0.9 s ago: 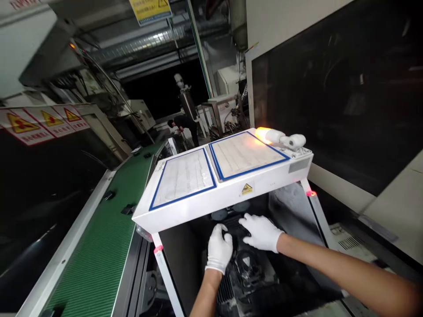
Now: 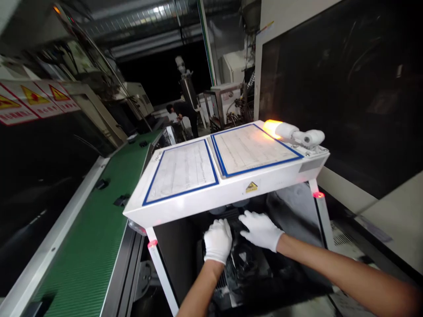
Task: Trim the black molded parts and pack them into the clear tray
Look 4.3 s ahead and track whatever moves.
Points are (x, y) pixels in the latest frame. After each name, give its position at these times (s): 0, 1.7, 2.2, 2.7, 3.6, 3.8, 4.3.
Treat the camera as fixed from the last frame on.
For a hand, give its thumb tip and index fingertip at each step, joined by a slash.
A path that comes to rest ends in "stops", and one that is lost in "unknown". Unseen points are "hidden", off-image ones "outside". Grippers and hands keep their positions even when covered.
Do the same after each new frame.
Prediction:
right hand: (244, 232)/(244, 224) outside unknown

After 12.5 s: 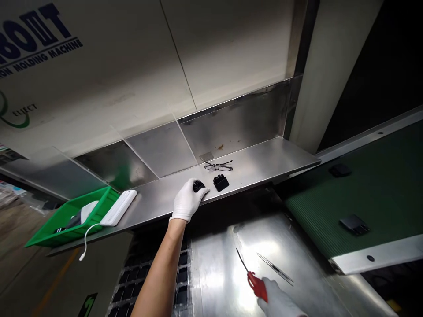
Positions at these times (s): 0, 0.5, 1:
black molded part: (198, 185) (211, 244) (222, 273)
left hand: (206, 188)/(199, 182) (197, 242)/(200, 228) (207, 256)/(213, 257)

